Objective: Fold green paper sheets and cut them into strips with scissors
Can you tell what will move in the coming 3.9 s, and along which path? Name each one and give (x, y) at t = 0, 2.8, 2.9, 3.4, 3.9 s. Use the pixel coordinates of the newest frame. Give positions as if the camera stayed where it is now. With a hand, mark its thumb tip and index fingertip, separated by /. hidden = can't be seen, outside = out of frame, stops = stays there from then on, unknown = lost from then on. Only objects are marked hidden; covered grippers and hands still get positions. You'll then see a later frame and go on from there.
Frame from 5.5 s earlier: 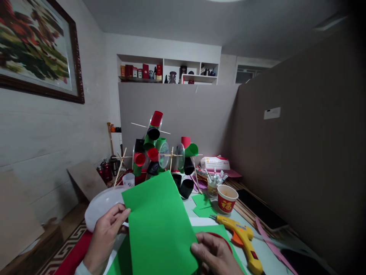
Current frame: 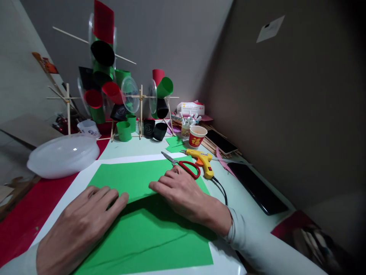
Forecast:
small green paper sheet: (139, 196) (135, 234) (134, 234) (132, 236) (142, 232)
right hand: (159, 191)/(152, 190) (178, 229)/(161, 217) (179, 228)/(161, 217) (179, 228)/(160, 219) (179, 229)/(160, 223)

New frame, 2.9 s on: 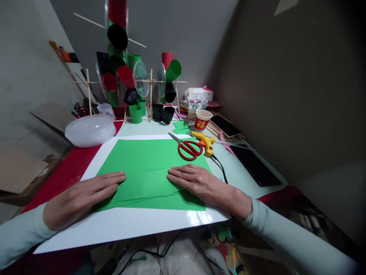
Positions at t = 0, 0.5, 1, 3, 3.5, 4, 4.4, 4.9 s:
small green paper sheet: (147, 184) (146, 185) (153, 184) (168, 131) (166, 136) (137, 169) (138, 172) (134, 172)
left hand: (100, 193)/(123, 188) (97, 191)/(123, 186) (145, 173)/(144, 172) unknown
right hand: (181, 184)/(167, 177) (182, 184)/(167, 178) (181, 184)/(166, 179) (181, 118)/(176, 132) (185, 119)/(196, 135) (174, 163)/(172, 158) (161, 170)/(155, 156) (159, 174)/(155, 159)

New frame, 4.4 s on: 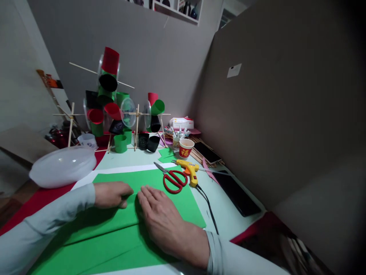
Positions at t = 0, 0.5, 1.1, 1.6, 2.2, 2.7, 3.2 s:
small green paper sheet: (117, 215) (112, 217) (123, 215) (120, 217) (121, 210) (123, 186) (126, 179)
left hand: (126, 204)/(127, 201) (134, 229)/(152, 205) (122, 274)/(128, 216) (71, 274)/(83, 226) (99, 200)/(94, 199) (91, 175)/(88, 173) (82, 181)/(80, 172)
right hand: (144, 211)/(138, 193) (142, 215)/(138, 196) (141, 214)/(139, 196) (140, 216)/(139, 197) (145, 201)/(147, 193) (154, 166)/(157, 166) (158, 163)/(163, 158)

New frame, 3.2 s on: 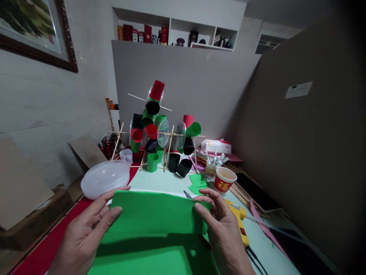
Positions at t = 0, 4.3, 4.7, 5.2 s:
small green paper sheet: (157, 214) (165, 250) (162, 243) (161, 251)
left hand: (117, 206)/(116, 191) (148, 224)/(157, 224) (167, 232)/(180, 221) (147, 244)/(162, 223)
right hand: (196, 201)/(200, 192) outside (172, 267)/(168, 227) (171, 265)/(177, 223)

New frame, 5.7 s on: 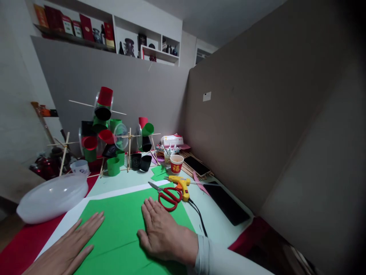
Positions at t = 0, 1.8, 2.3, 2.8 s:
small green paper sheet: (121, 231) (119, 231) (111, 231) (117, 192)
right hand: (136, 235)/(142, 206) (142, 238)/(142, 217) (152, 223)/(146, 226) (130, 208)/(122, 212)

